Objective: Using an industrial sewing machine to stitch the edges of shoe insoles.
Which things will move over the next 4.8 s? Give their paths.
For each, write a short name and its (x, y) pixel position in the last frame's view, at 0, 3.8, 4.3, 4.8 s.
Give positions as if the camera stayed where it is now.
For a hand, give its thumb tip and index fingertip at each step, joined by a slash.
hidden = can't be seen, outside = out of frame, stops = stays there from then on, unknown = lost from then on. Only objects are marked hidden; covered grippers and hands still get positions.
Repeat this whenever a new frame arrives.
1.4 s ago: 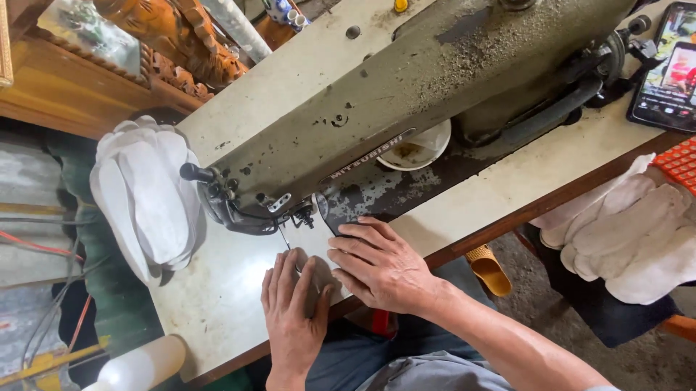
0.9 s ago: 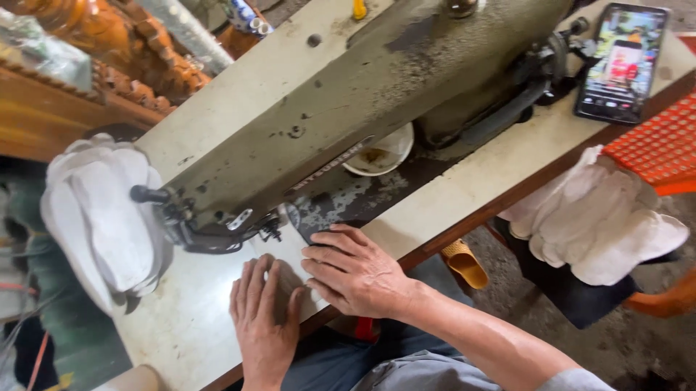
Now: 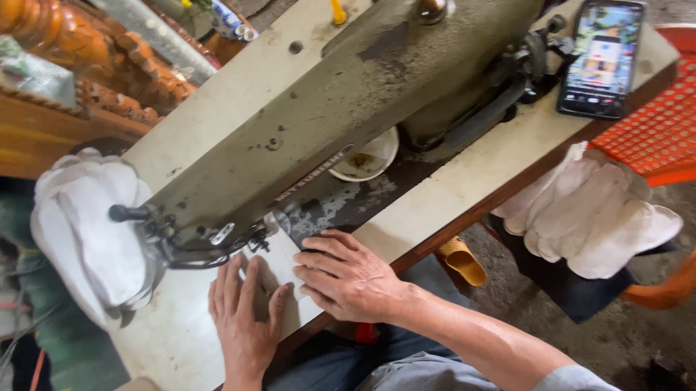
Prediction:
white fabric insole: (278, 264) (281, 229) (213, 202) (233, 278)
right hand: (300, 287)/(296, 271) (318, 288)/(294, 254) (290, 299)/(288, 258) (288, 299)/(287, 263)

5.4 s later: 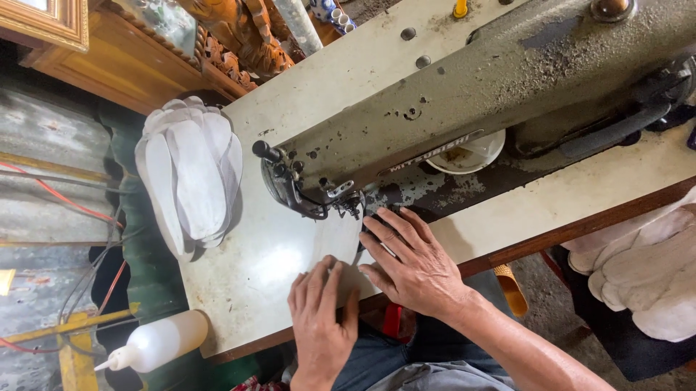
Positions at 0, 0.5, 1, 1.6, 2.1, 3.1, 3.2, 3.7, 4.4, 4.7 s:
white fabric insole: (337, 244) (347, 247) (344, 254) (340, 251) (342, 248) (348, 244) (349, 246) (352, 242) (342, 231) (340, 231)
white fabric insole: (652, 255) (652, 255) (652, 255) (652, 255) (652, 255) (652, 255) (652, 255) (652, 255) (652, 255) (675, 256)
left hand: (358, 292)/(338, 264) (368, 305)/(346, 277) (368, 311)/(341, 280) (367, 312)/(340, 280) (364, 308)/(341, 278) (366, 301)/(345, 268) (368, 300)/(346, 269) (366, 288)/(347, 261) (358, 279)/(334, 250) (357, 278)/(333, 245)
right hand: (359, 268)/(362, 235) (369, 266)/(369, 239) outside outside outside (438, 259)/(435, 236) (405, 260)/(397, 236) (417, 279)/(415, 259) (656, 262)/(686, 254) (629, 247)/(688, 264)

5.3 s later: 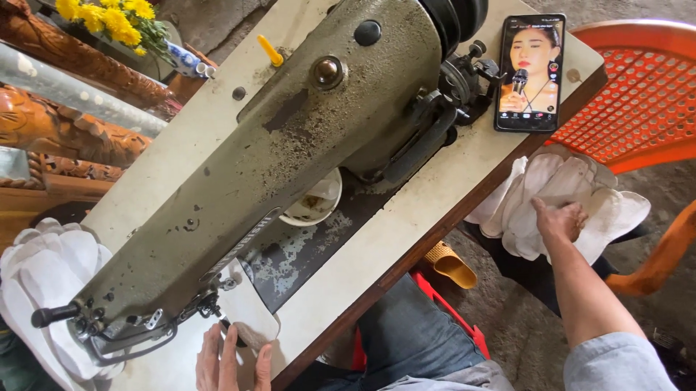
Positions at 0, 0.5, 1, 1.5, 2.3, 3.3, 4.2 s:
white fabric insole: (241, 298) (241, 299) (230, 304) (186, 307) (154, 302) (154, 302) (128, 296)
white fabric insole: (555, 198) (546, 199) (507, 249) outside outside (230, 389) (248, 379)
left hand: (267, 344)/(233, 328) (267, 344)/(232, 332) (256, 351)/(224, 339) (247, 373)/(195, 362) (226, 390)/(220, 377) (225, 364)/(220, 342) (180, 336)/(172, 315)
right hand: (534, 198)/(576, 207) (539, 196)/(567, 201) (524, 260)/(551, 247) (303, 388)/(292, 369) (296, 368)/(263, 372) (261, 344)/(229, 339) (291, 331)/(237, 333)

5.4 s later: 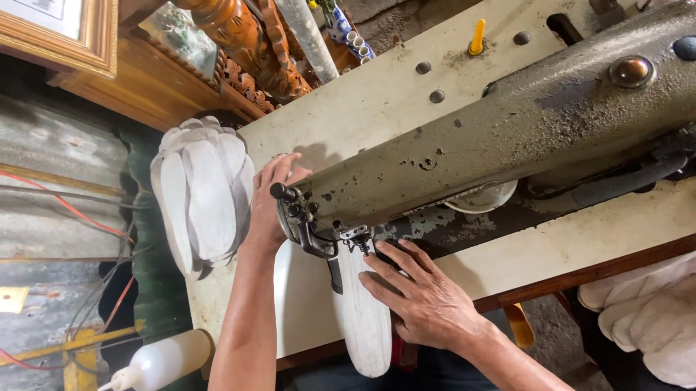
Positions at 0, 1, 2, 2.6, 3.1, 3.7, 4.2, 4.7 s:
white fabric insole: (364, 304) (369, 297) (373, 285) (367, 283) (364, 275) (364, 270) (362, 266) (354, 259)
left hand: (312, 190)/(310, 179) (324, 294)/(319, 279) (346, 300)/(336, 278) (357, 316)/(344, 283) (360, 314)/(344, 274) (231, 243)/(231, 234) (310, 248)/(313, 223) (317, 233)/(319, 214)
right hand: (401, 310)/(365, 278) (395, 310)/(369, 279) (398, 308)/(376, 283) (395, 307)/(370, 275) (385, 311)/(375, 288) (387, 304)/(379, 288) (384, 293)/(380, 285) (371, 303)/(371, 282)

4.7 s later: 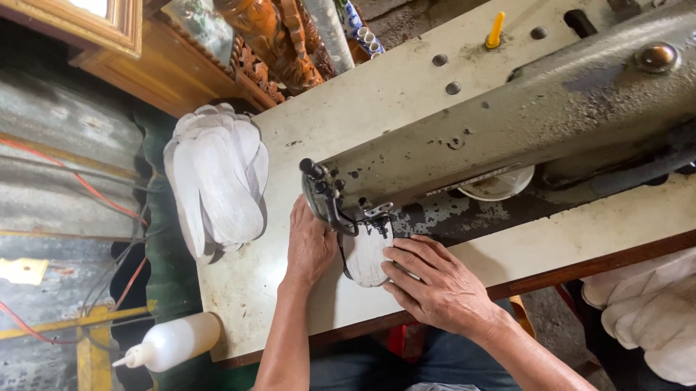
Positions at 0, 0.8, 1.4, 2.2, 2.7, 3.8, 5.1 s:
white fabric insole: (368, 241) (353, 238) (360, 233) (358, 225) (355, 225) (353, 233) (338, 254)
left hand: (329, 218)/(331, 199) (319, 214)/(312, 191) (258, 219)/(245, 197) (335, 224)/(336, 188) (341, 216)/(338, 190) (343, 238)/(334, 215) (351, 289)/(336, 267)
right hand: (384, 284)/(384, 264) (376, 289)/(372, 256) (379, 286)/(380, 254) (376, 288)/(376, 244) (372, 286)/(374, 242) (372, 281)/(375, 242) (372, 284)/(376, 236)

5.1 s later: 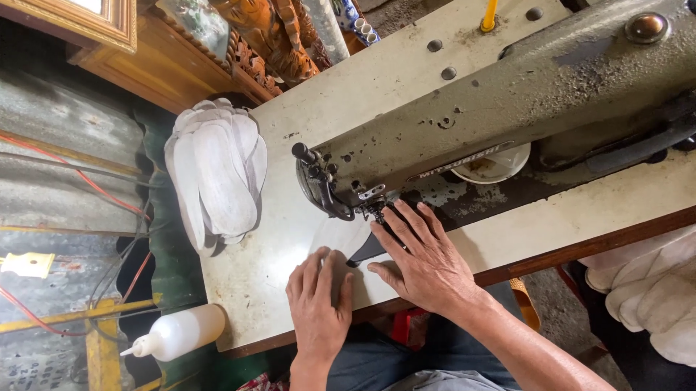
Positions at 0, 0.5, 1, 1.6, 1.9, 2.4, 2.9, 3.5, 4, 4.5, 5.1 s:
white fabric insole: (335, 241) (363, 258) (371, 254) (374, 258) (373, 256) (376, 250) (373, 248) (369, 239) (362, 234) (356, 229) (375, 230)
grayish white fabric insole: (658, 283) (658, 283) (658, 283) (658, 283) (658, 283) (658, 283) (658, 283) (658, 283) (658, 283) (666, 285) (673, 278)
left hand: (349, 275)/(334, 254) (379, 302)/(366, 279) (392, 312)/(367, 278) (409, 320)/(377, 271) (389, 311)/(369, 267) (376, 283)/(356, 248) (378, 279)/(355, 245) (379, 272)/(354, 243) unknown
right hand: (369, 268)/(372, 222) (372, 265)/(379, 221) (384, 259)/(389, 233) (384, 256)/(384, 231) (385, 255)/(382, 232) (389, 255)/(389, 239) (437, 316)/(436, 286) (599, 313)/(618, 296) (674, 299)/(690, 297) (670, 281)/outside (683, 270)/outside

